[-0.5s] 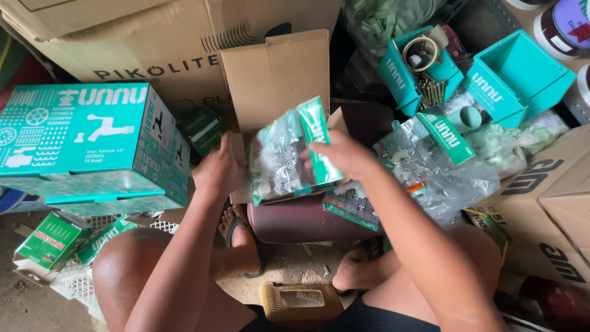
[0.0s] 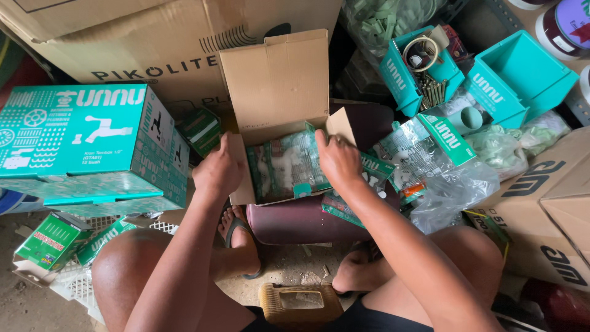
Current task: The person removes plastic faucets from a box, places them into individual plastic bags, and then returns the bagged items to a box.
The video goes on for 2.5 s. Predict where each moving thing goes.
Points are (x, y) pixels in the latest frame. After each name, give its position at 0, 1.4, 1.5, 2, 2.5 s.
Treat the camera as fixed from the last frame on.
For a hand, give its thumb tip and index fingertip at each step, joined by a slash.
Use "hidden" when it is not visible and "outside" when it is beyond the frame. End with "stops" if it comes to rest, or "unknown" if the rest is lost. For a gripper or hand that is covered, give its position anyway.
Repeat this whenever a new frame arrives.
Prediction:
white faucet in clear and teal plastic bag: (421, 151) (421, 151) (422, 152) (433, 141) (292, 155)
left hand: (240, 162)/(227, 135) (240, 161)/(228, 134) (241, 161)/(228, 134) (242, 160)/(230, 132) (239, 158)/(238, 135)
right hand: (327, 143)/(322, 133) (424, 151)/(445, 133) (430, 148)/(437, 143) (425, 133)/(434, 127) (309, 159)/(333, 130)

